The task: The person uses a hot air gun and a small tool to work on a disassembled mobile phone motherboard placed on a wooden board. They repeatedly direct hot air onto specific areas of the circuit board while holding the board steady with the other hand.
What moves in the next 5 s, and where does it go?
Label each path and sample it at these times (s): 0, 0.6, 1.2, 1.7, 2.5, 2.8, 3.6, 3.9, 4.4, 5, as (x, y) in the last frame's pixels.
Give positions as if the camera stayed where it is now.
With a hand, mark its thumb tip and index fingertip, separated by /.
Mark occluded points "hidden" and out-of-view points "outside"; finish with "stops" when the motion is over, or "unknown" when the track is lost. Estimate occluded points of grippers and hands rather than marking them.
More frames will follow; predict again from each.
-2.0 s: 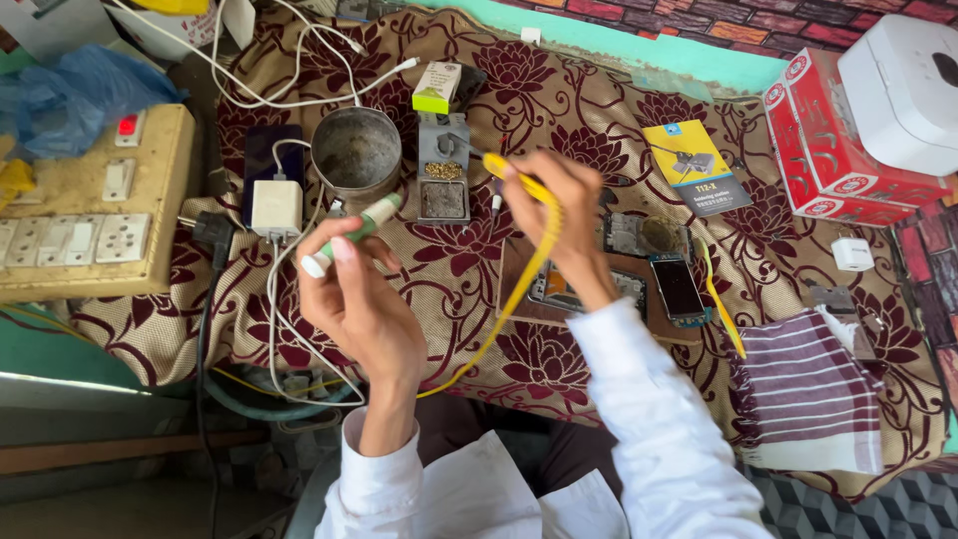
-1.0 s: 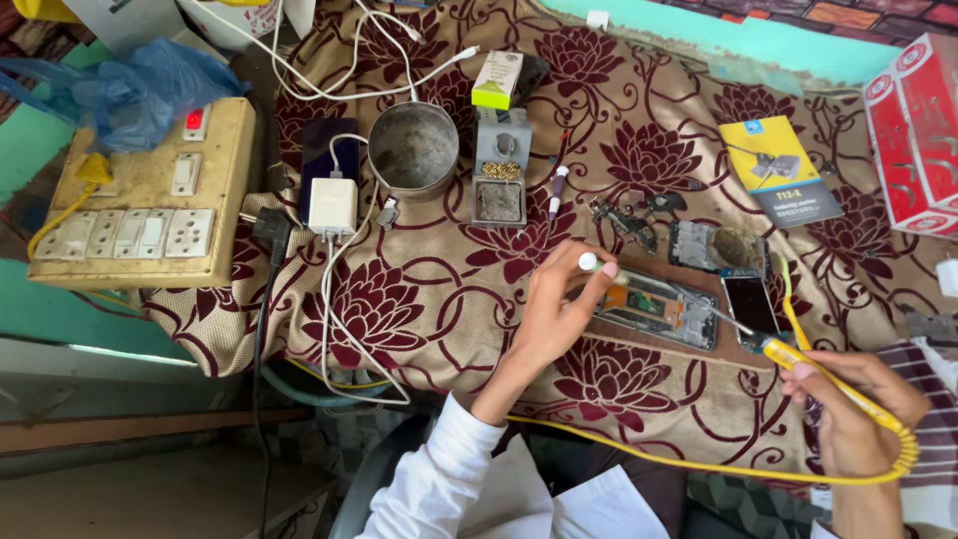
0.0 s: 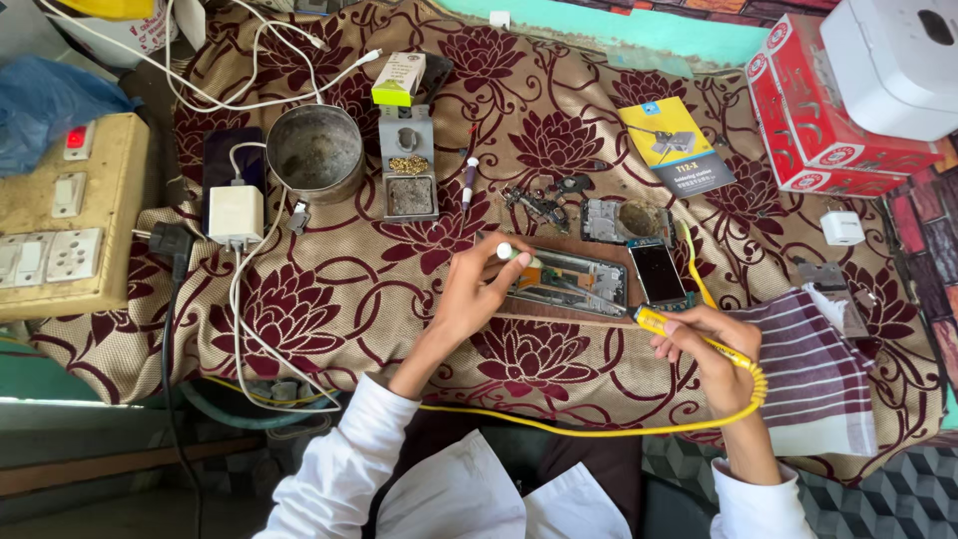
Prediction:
yellow soldering iron: (659, 323) (651, 325) (647, 323) (647, 323) (644, 324) (642, 327) (647, 330) (637, 334) stops
right hand: (676, 324)/(661, 319) (672, 329)/(658, 322) (665, 328)/(653, 327) (664, 332)/(653, 320) (659, 330)/(651, 324) (657, 323)/(646, 331) (659, 336)/(654, 323) (648, 339)/(645, 331) stops

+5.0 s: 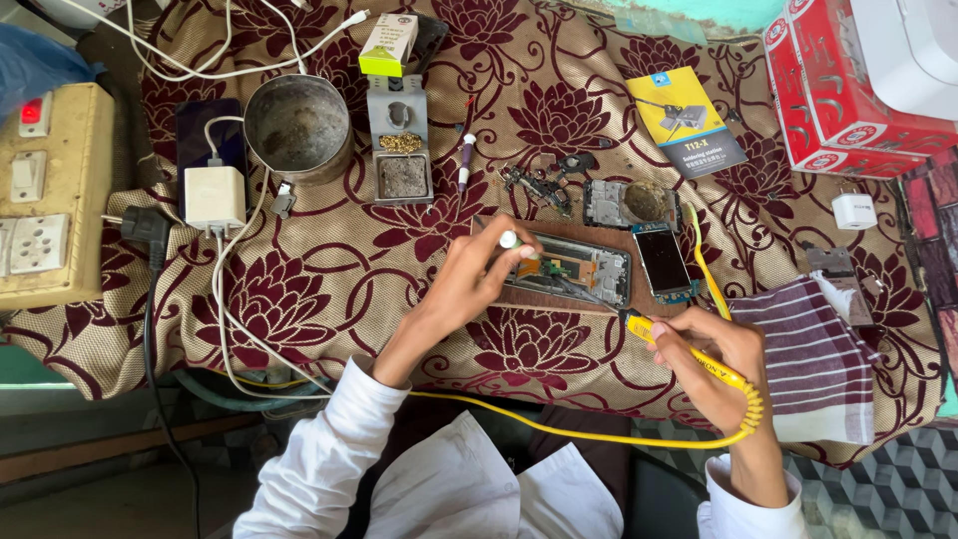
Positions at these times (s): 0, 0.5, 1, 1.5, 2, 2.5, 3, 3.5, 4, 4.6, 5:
yellow soldering iron: (647, 329) (648, 330) (647, 328) (648, 328) (649, 315) (651, 316) (650, 316) (642, 322) (639, 324) (642, 299) (633, 292)
right hand: (662, 333)/(657, 337) (664, 334)/(659, 338) (663, 332)/(658, 336) (659, 340)/(655, 328) (665, 311)/(664, 329) (663, 316)/(662, 328) (666, 315)/(661, 321) (656, 325)/(657, 338) (652, 328)/(652, 329) (655, 296)/(661, 313) (643, 297)/(646, 302)

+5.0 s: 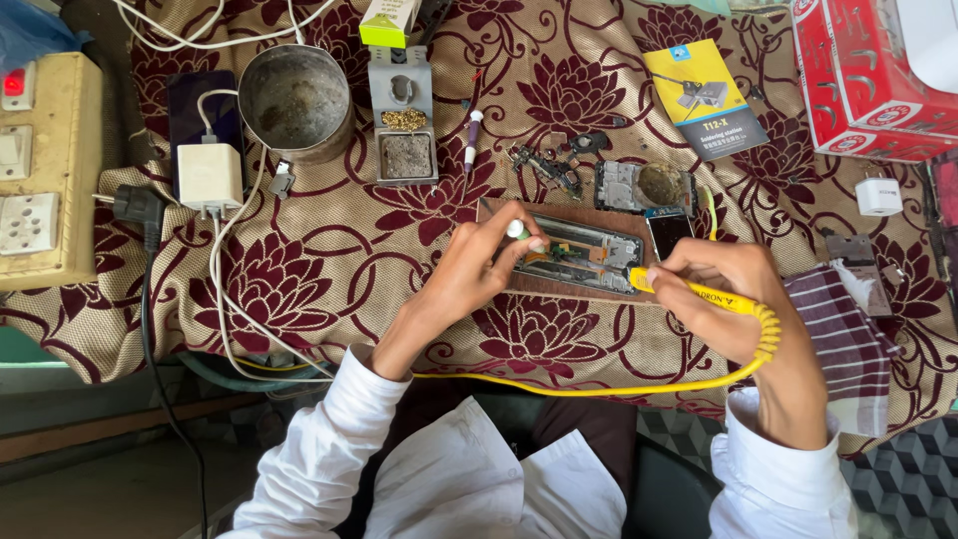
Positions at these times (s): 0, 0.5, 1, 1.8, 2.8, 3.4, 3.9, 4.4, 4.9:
yellow soldering iron: (648, 280) (648, 279) (655, 269) (647, 266) (649, 272) (668, 292) (663, 298) (648, 297) (652, 267)
right hand: (658, 286)/(661, 291) (657, 291)/(654, 291) (668, 266)/(675, 285) (661, 269)/(667, 279) (662, 279)/(666, 286) (683, 290)/(682, 297) (677, 297)/(675, 301) (659, 297)/(668, 309) (659, 273)/(663, 276)

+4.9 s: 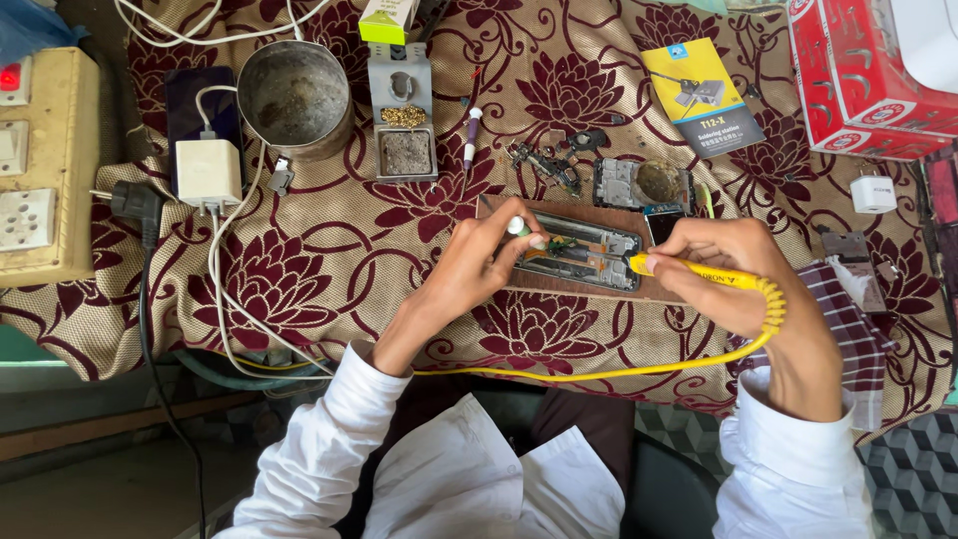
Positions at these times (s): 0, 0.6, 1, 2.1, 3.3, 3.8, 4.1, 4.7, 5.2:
yellow soldering iron: (650, 265) (666, 262) (666, 298) (667, 309) (658, 306) (659, 314) (672, 311) (664, 313) (658, 315)
green screwdriver with white cap: (527, 234) (528, 237) (529, 237) (532, 239) (538, 242) (541, 241) (554, 234) (545, 222) (570, 226)
left hand: (540, 240)/(537, 228) (539, 245)/(537, 232) (538, 241)/(536, 229) (540, 242)/(541, 233) (545, 246)/(546, 236) (551, 243)/(548, 233) (561, 235)/(557, 227) (551, 224)/(546, 217) (582, 225)/(573, 217)
right hand: (656, 272)/(660, 275) (683, 256)/(687, 273) (680, 298)/(682, 312) (684, 309)/(681, 320) (673, 304)/(671, 318) (673, 315)/(670, 324) (687, 313)/(683, 318) (678, 313)/(676, 321) (673, 319)/(668, 320)

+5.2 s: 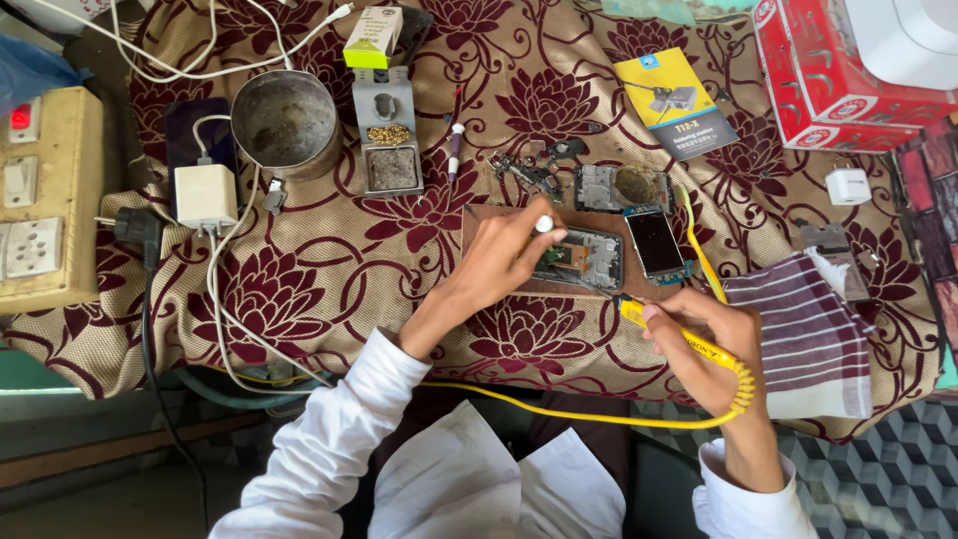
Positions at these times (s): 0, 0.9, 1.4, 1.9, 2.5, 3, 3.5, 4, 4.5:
yellow soldering iron: (639, 314) (629, 313) (645, 309) (659, 312) (658, 311) (651, 312) (648, 312) (658, 303) (647, 304)
green screwdriver with white cap: (549, 232) (545, 229) (530, 222) (552, 224) (529, 233) (530, 254) (531, 258) (537, 255) (538, 255)
left hand: (561, 231)/(553, 224) (554, 228)/(544, 223) (540, 223)/(526, 220) (562, 225)/(552, 221) (537, 234)/(528, 228) (538, 256)/(534, 248) (535, 261)/(530, 251) (539, 258)/(536, 248) (540, 258)/(538, 247)
right hand: (653, 317)/(650, 318) (642, 312)/(640, 318) (659, 309)/(658, 317) (673, 312)/(671, 318) (672, 312)/(668, 314) (666, 313)/(662, 315) (663, 309)/(658, 320) (678, 296)/(671, 316) (662, 294)/(658, 320)

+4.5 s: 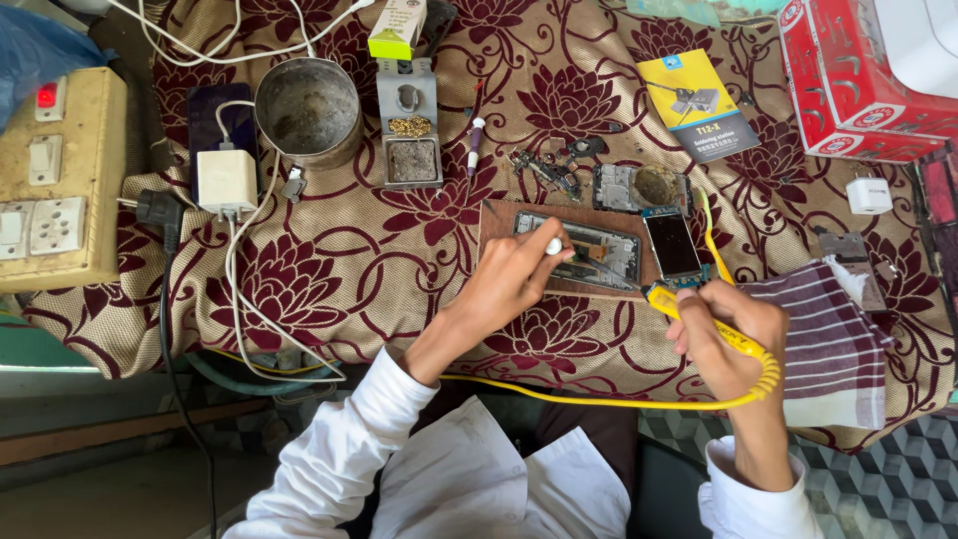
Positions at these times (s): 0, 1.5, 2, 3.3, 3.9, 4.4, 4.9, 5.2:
yellow soldering iron: (668, 304) (667, 303) (660, 308) (653, 320) (653, 329) (665, 319) (653, 320) (669, 298)
right hand: (685, 294)/(679, 320) (681, 298)/(679, 317) (670, 308)/(675, 322) (670, 316)/(668, 335) (670, 327)/(669, 347) (681, 315)/(676, 337) (667, 321)/(661, 337) (687, 295)/(680, 308)

